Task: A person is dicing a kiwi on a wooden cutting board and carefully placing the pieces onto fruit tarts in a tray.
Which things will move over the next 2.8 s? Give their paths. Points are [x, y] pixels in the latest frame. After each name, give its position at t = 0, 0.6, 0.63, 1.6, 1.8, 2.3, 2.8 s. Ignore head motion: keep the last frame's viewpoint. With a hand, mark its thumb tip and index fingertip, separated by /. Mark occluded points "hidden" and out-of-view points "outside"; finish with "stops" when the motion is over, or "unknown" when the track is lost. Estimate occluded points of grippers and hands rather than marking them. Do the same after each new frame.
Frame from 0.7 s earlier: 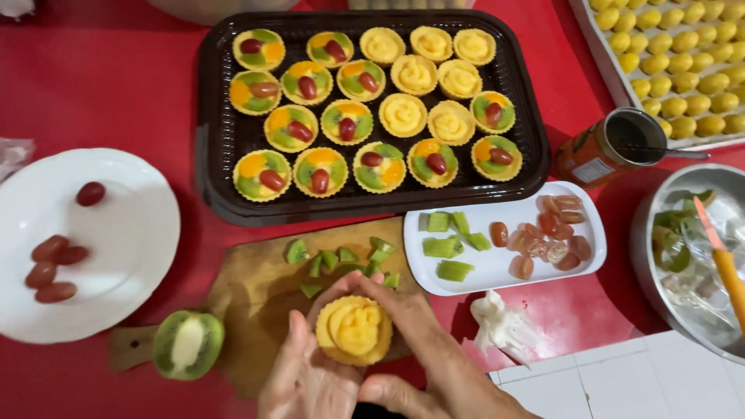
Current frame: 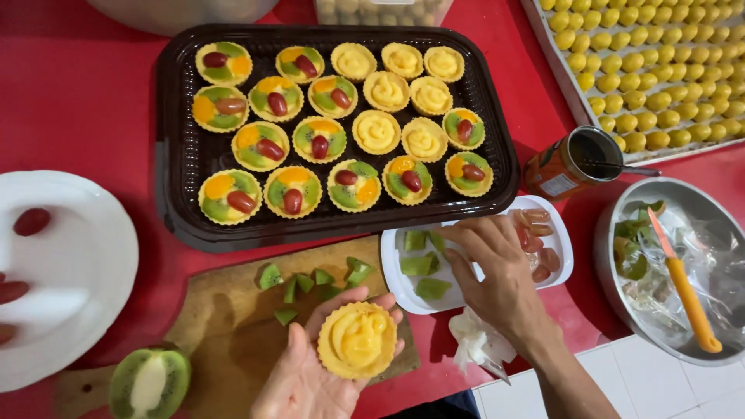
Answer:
custard-filled tart shell: [357, 340] [364, 338] [365, 338] [396, 335] [404, 333] [401, 339] [395, 335]
small green kiwi piece: [438, 241] hidden hidden [440, 276] [423, 315] [407, 317] [399, 311]
left hand: [295, 327]/[361, 291] [307, 324]/[367, 294] [308, 324]/[367, 294] [355, 317]/[397, 294] [367, 317]/[403, 291] [367, 322]/[400, 293] [360, 324]/[386, 291]
right hand: [447, 247]/[441, 230] [448, 237]/[438, 238] [446, 238]/[438, 239] [449, 282]/[439, 267] [426, 321]/[419, 307] [404, 317]/[394, 308] [410, 324]/[395, 299]

